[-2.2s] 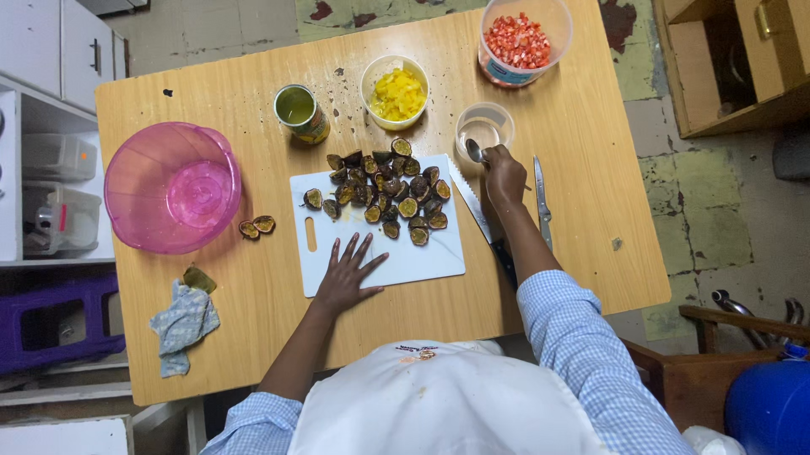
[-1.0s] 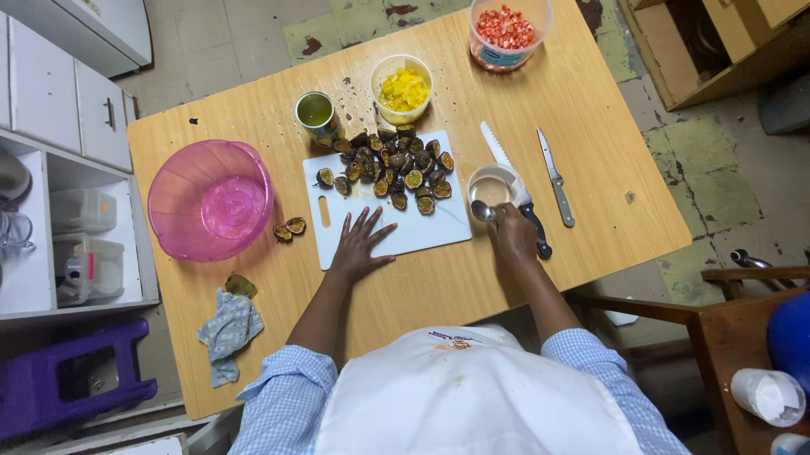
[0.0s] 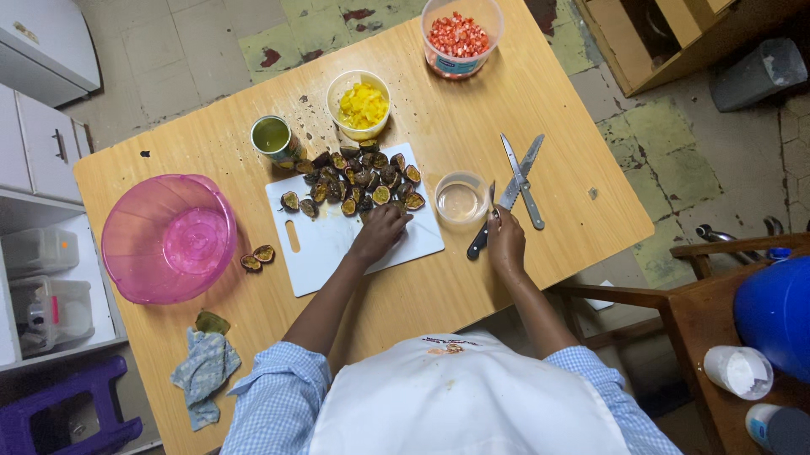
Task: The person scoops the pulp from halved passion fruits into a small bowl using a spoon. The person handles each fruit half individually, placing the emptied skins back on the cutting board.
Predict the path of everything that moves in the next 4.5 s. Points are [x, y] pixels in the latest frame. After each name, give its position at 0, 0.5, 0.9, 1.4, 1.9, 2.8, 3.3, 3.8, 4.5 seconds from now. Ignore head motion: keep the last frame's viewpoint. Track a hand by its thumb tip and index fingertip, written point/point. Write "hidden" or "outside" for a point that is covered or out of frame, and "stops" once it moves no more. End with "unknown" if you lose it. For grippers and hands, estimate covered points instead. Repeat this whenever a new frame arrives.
metal spoon: [492, 197] [449, 199] [454, 196] [457, 195] [460, 196] [481, 186] [477, 199] [475, 189] [482, 189]
passion fruit half: [418, 205] [425, 197] [432, 188] [438, 187] [441, 189] [452, 189] stops
left hand: [404, 230]/[409, 219] [412, 182]/[427, 185] [425, 178]/[437, 176] [431, 176]/[441, 173] [438, 174]/[448, 171] [439, 178]/[446, 171] [445, 182]/[452, 180] [446, 181]/[448, 182] [446, 176]/[444, 180]
right hand: [491, 221]/[494, 210] [471, 225]/[462, 205] [477, 220]/[465, 202] [483, 216]/[467, 201] [489, 216]/[471, 198] [509, 202]/[493, 193] [495, 211]/[485, 207] [492, 203]/[481, 199] [501, 203]/[493, 199]

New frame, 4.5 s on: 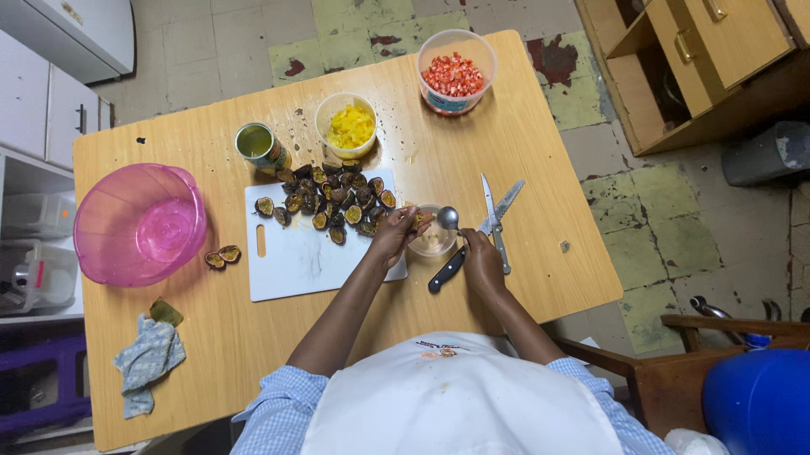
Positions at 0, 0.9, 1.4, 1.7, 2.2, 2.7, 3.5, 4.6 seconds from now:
metal spoon: [451, 221] [449, 223] [431, 211] [427, 217] [431, 220] [431, 222] [436, 222] [447, 220]
passion fruit half: [421, 220] [404, 182] stops
passion fruit half: [387, 198] [405, 205] [416, 209] [415, 209] [417, 214] [418, 218] [418, 220] [425, 219]
left hand: [417, 203]/[418, 206] [396, 196]/[396, 192] [408, 203]/[417, 191] [406, 202]/[417, 191] [410, 206]/[421, 196] [412, 207]/[421, 197] [417, 210]/[424, 200] [418, 206]/[427, 208]
right hand: [467, 238]/[460, 232] [463, 244]/[454, 235] [450, 238]/[440, 215] [444, 232]/[438, 221] [450, 233]/[446, 225] [448, 235]/[444, 227] [449, 234]/[447, 228] [459, 236]/[453, 231]

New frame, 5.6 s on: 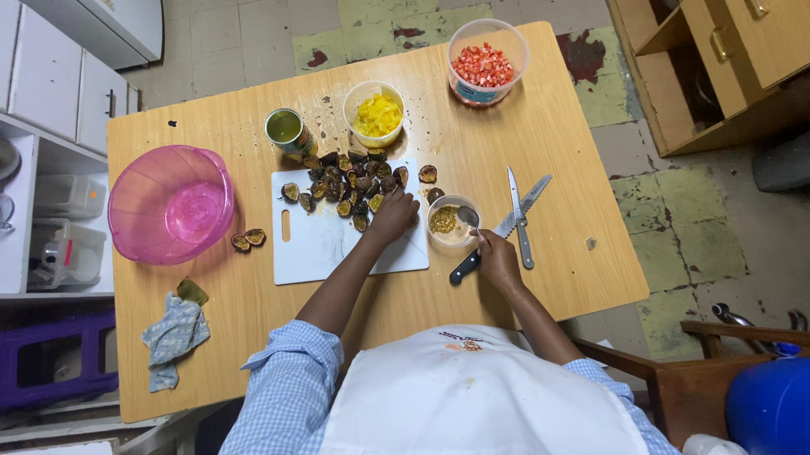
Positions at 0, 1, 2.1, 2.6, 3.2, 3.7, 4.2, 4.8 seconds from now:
metal spoon: [470, 219] [448, 208] [459, 212] [461, 214] [467, 216] [472, 221] [471, 212] [448, 198]
passion fruit half: hidden [437, 204] [440, 210] [442, 209] [446, 211] [448, 182] [458, 170] [458, 170]
passion fruit half: [400, 176] [400, 176] [400, 176] [400, 176] [400, 176] [400, 176] [411, 183] [424, 191]
left hand: [413, 216]/[413, 210] [434, 190]/[448, 186] [440, 197]/[449, 190] [444, 197]/[451, 191] [451, 194]/[452, 197] [458, 179]/[453, 172] [407, 176]/[408, 168] [416, 180]/[425, 179]
right hand: [482, 238]/[470, 233] [468, 222]/[465, 216] [473, 228]/[470, 222] [476, 228]/[472, 221] [481, 228]/[475, 226] [486, 233]/[481, 231] [485, 235]/[478, 224] [466, 219]/[460, 206]

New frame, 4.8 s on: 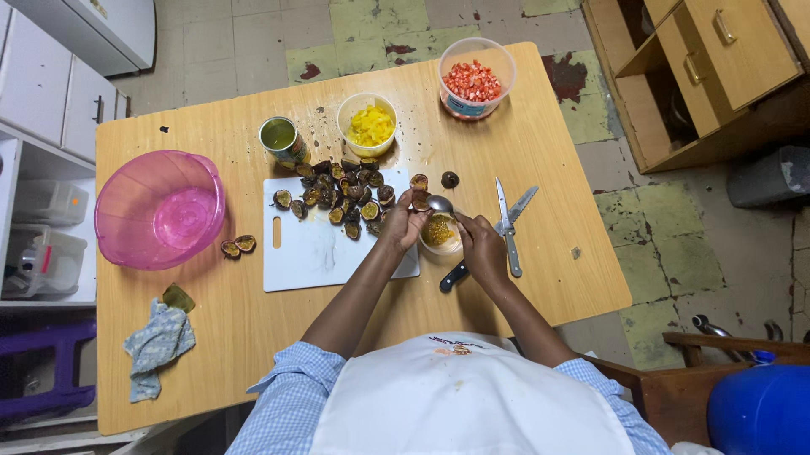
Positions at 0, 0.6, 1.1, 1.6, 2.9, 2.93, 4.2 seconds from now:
metal spoon: [443, 206] [438, 212] [444, 218] [448, 220] [456, 221] [456, 221] [468, 231]
passion fruit half: [419, 200] [430, 207] [432, 211] [433, 214] [439, 217] [439, 218] [438, 192]
left hand: [412, 189]/[420, 188] [423, 194]/[433, 194] [427, 196]/[440, 194] [428, 200]/[443, 198] [448, 205]/[446, 206] [448, 205]/[446, 206] [439, 190]/[440, 179]
right hand: [461, 226]/[455, 214] [455, 231]/[449, 224] [461, 235]/[456, 226] [466, 235]/[458, 229] [472, 233]/[469, 223] [472, 233]/[469, 223] [482, 242]/[478, 237]

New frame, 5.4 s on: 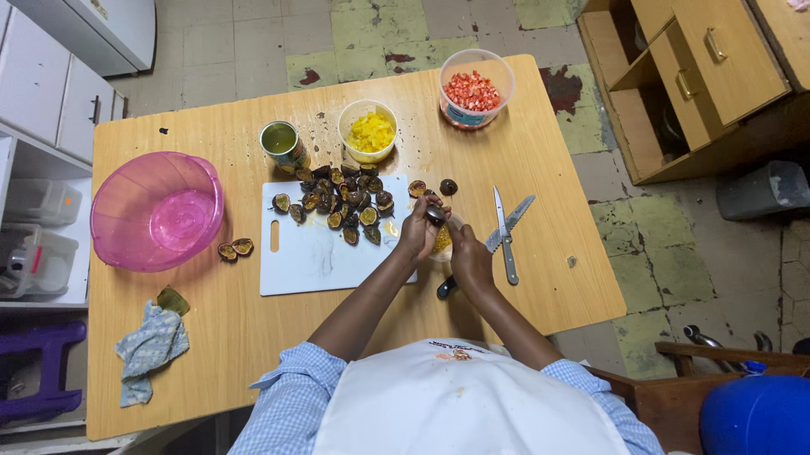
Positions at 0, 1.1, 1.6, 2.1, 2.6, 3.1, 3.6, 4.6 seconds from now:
metal spoon: [438, 216] [452, 221] [452, 218] [454, 222] [463, 222] [469, 235] [464, 233] [438, 216]
passion fruit half: [368, 216] [368, 216] [368, 216] [368, 216] [368, 216] [368, 216] [387, 214] [430, 210]
left hand: [419, 192]/[439, 196] [432, 201]/[440, 192] [429, 202]/[438, 194] [434, 205]/[444, 198] [425, 196]/[432, 192] [437, 194]/[437, 187] [375, 218]/[377, 209] [425, 199]/[436, 196]
right hand: [459, 237]/[450, 223] [467, 232]/[462, 228] [467, 233]/[465, 230] [469, 234]/[465, 229] [476, 235]/[471, 229] [482, 247]/[476, 242] [475, 245]/[467, 236] [454, 236]/[443, 226]

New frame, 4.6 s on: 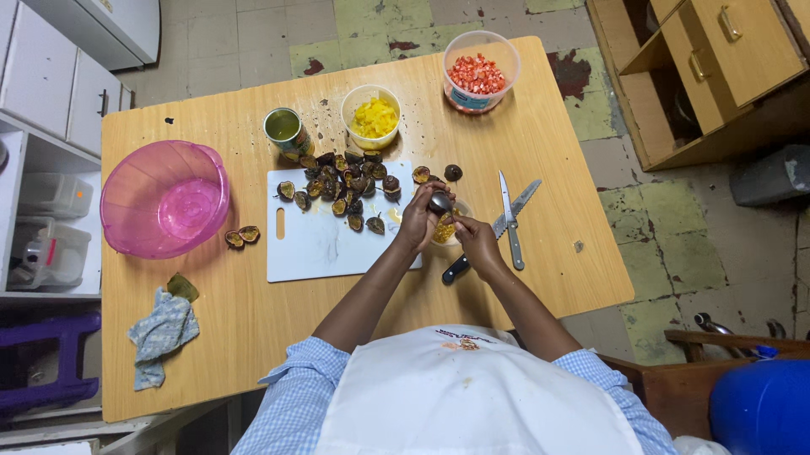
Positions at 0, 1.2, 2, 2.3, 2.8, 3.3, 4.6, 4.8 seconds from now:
metal spoon: [442, 205] [446, 208] [456, 213] [457, 212] [457, 213] [456, 212] [452, 205] [443, 202]
passion fruit half: [434, 198] [438, 200] [435, 204] [436, 206] [439, 206] [439, 208] [450, 177] [450, 177]
passion fruit half: [391, 185] [391, 185] [391, 185] [391, 185] [391, 185] [391, 185] [404, 188] [417, 198]
left hand: [428, 188]/[439, 185] [435, 192]/[448, 184] [432, 187]/[443, 179] [435, 191]/[446, 184] [442, 190]/[445, 188] [450, 197]/[450, 200] [399, 180]/[396, 171] [411, 186]/[418, 186]
right hand: [458, 224]/[447, 214] [459, 229]/[448, 224] [473, 224]/[467, 219] [475, 223]/[469, 218] [471, 229]/[465, 223] [473, 227]/[466, 224] [466, 225]/[458, 218] [454, 223]/[445, 212]

